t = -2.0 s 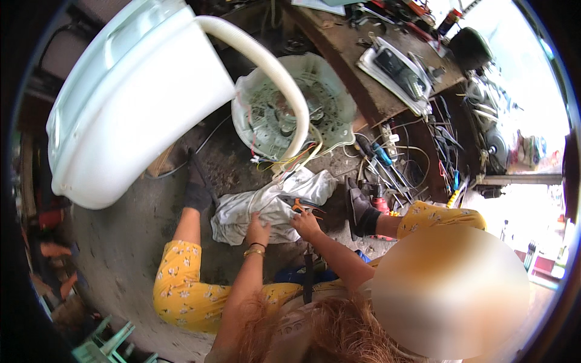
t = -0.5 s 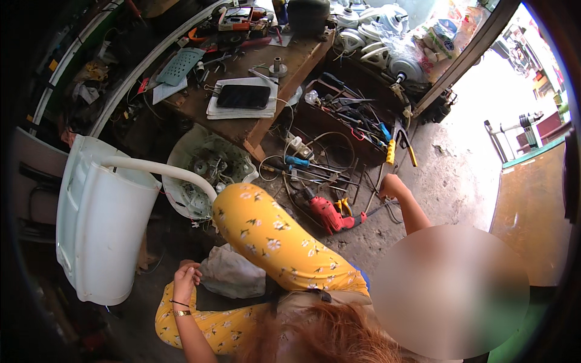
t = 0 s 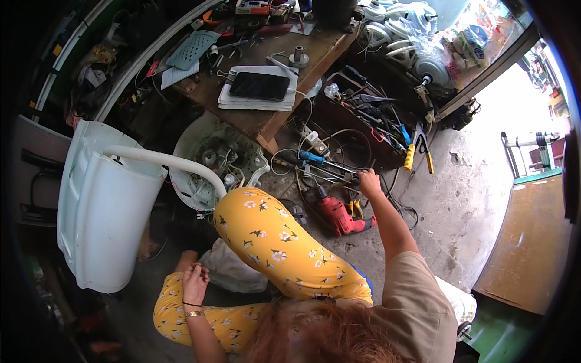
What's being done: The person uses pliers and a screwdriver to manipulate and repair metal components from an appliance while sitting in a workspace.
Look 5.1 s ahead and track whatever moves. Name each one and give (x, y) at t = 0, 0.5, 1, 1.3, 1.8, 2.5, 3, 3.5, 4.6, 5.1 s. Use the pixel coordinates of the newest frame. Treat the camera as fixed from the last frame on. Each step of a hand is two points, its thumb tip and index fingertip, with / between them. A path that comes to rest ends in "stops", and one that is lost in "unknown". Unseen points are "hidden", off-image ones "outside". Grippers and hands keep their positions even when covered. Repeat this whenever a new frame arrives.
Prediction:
red electric drill: (338, 215) (338, 215) (338, 215) (338, 215) (338, 215) (338, 215) (338, 215) (338, 215) (335, 217) (358, 235)
light blue screwdriver: (314, 158) (314, 158) (315, 161) (313, 161) (313, 161) (353, 162) stops
blue and black screwdriver: (292, 160) (292, 160) (292, 160) (292, 160) (292, 160) (292, 160) (297, 171) (290, 175) (293, 183) (293, 183)
left hand: (197, 266)/(198, 265) (197, 260)/(198, 261) (203, 263)/(202, 263) (205, 266)/(204, 267) (207, 263)/(206, 261) (245, 232)/(249, 230) (276, 178)/(278, 182) (294, 182)/(282, 174) (279, 216)/(278, 209) (247, 235)/(247, 228)
right hand: (363, 179)/(360, 176) (356, 177)/(357, 177) (362, 181)/(357, 175) (362, 185)/(359, 178) (331, 162)/(329, 158) (311, 180)/(312, 170) (316, 187)/(320, 188) (298, 165)/(306, 157) (337, 228)/(343, 215) (360, 250)/(363, 222)

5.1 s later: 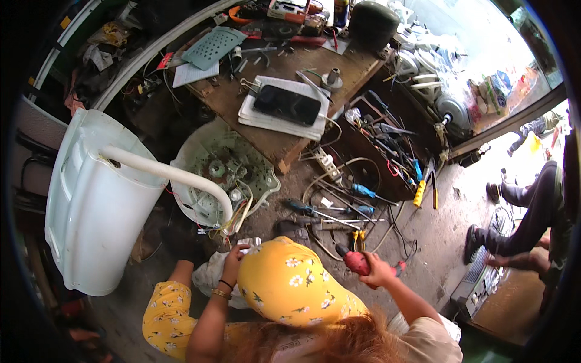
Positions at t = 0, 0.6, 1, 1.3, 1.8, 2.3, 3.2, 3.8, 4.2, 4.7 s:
red electric drill: (359, 263) (411, 150) (396, 155) stops
long black-handled screwdriver: hidden hidden hidden (365, 208) (383, 205) (396, 159) (215, 124) (220, 128) (216, 125) (210, 122)
left hand: (250, 255)/(250, 248) (223, 271)/(225, 262) (228, 274)/(230, 268) (227, 274)/(228, 267) (219, 243)/(219, 239) (213, 213)/(215, 209) (192, 154)/(196, 149) (198, 157)/(201, 154) (195, 154)/(198, 151) (192, 153)/(195, 151)
right hand: (361, 279)/(366, 252) (405, 162)/(423, 140) (376, 196)/(374, 195) (370, 212)/(365, 204) (393, 214)/(390, 205) (403, 178)/(404, 154) (227, 122)/(221, 112) (234, 127)/(228, 118) (227, 123)/(226, 113) (222, 121)/(221, 111)

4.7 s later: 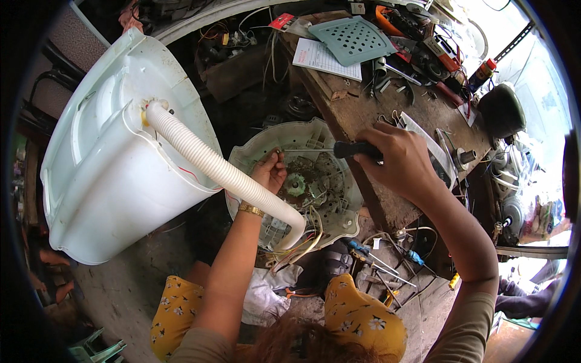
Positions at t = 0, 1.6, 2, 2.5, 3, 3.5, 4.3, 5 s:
long black-handled screwdriver: (346, 150) (308, 151) (304, 150) (298, 148) (292, 147) (298, 147) (304, 143) (313, 132)
left hand: (273, 153)/(277, 152) (294, 167)/(296, 163) (292, 169)/(293, 165) (288, 163)/(288, 161) (302, 157)/(295, 138) (300, 149)/(301, 138) (196, 254)/(196, 238) (133, 233)/(135, 218)
right hand: (365, 158)/(367, 144) (321, 152)/(325, 141) (301, 143)/(304, 137) (300, 145)/(287, 124) (297, 144)/(284, 114) (302, 147)/(289, 122) (293, 127)/(295, 117) (311, 115)/(310, 93)

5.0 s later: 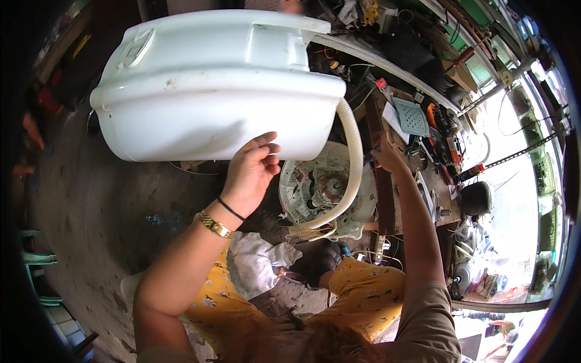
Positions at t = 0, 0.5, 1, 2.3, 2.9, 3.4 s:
long black-handled screwdriver: (369, 158) (370, 161) (373, 157) hidden (360, 159) (356, 173)
left hand: (267, 146)/(276, 138) (270, 143)/(277, 147) (291, 152)/(296, 145) (295, 171)/(295, 166) (327, 198)/(325, 180) (329, 197)/(327, 182)
right hand: (374, 148)/(379, 136) (376, 154)/(382, 143) (374, 152)/(377, 141) (369, 154)/(371, 141) (363, 167)/(367, 153) (362, 179)/(362, 168)

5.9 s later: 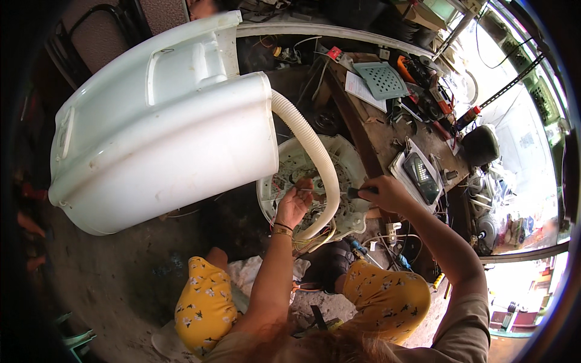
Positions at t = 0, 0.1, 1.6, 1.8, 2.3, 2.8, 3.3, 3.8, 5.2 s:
long black-handled screwdriver: (355, 193) (355, 194) (332, 159) hidden hidden hidden hidden hidden hidden
left hand: (294, 187)/(302, 179) (295, 188)/(302, 180) (311, 208)/(303, 203) (424, 325)/(419, 320) outside/(457, 358) (277, 212)/(266, 208) (275, 221)/(262, 214) (266, 221)/(252, 216) (260, 215)/(270, 214)
right hand: (362, 196)/(365, 193) (361, 196)/(364, 196) (334, 161)/(330, 145) (316, 153)/(316, 143) (315, 155)/(314, 145) (325, 158)/(320, 143) (324, 158)/(320, 151) (327, 164)/(322, 147) (323, 164)/(322, 151)

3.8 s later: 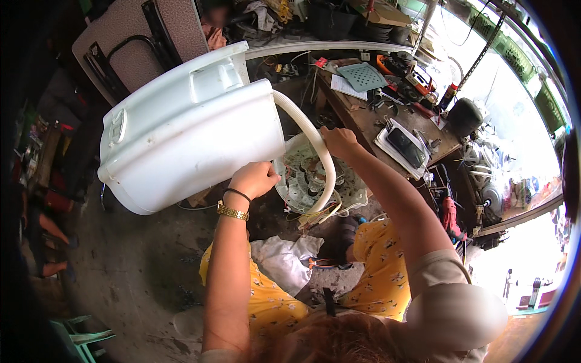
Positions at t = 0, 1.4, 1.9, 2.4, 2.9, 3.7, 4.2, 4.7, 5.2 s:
left hand: (278, 178)/(269, 177) (274, 176)/(282, 176) (278, 173)/(284, 175) (431, 303)/(438, 294) (323, 159)/(337, 164) (250, 144)/(246, 139) (250, 150)/(247, 145) (245, 153)/(243, 148) (249, 154)/(248, 145)
right hand: (326, 144)/(320, 132) (321, 143)/(319, 133) (329, 145)/(328, 134) (328, 142)/(323, 134) (328, 146)/(327, 138) (327, 141)/(326, 135) (325, 146)/(322, 140) (323, 155)/(323, 147) (322, 155)/(323, 147)

